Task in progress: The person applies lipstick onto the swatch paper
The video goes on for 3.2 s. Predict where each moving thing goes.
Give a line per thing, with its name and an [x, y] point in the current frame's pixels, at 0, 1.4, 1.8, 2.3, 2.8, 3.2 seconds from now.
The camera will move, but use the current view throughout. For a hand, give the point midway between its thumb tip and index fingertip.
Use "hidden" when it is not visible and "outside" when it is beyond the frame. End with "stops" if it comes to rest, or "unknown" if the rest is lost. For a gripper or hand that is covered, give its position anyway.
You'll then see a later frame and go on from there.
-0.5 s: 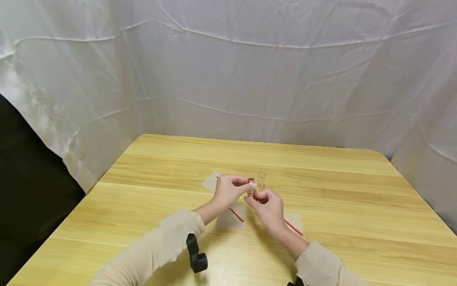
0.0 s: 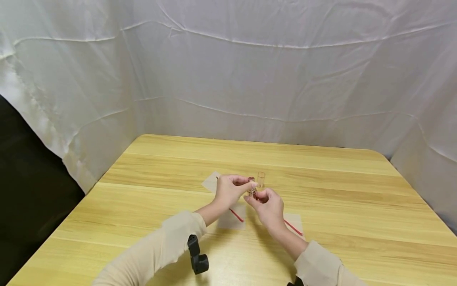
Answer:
rose-gold lipstick tube: [252, 190] [253, 188] [254, 189] [255, 187] [267, 180] [278, 175]
left hand: [255, 183] [256, 181] [257, 181] [258, 181] [258, 173] [258, 168]
right hand: [251, 198] [254, 194] [254, 196] [256, 195] [268, 187] [278, 183]

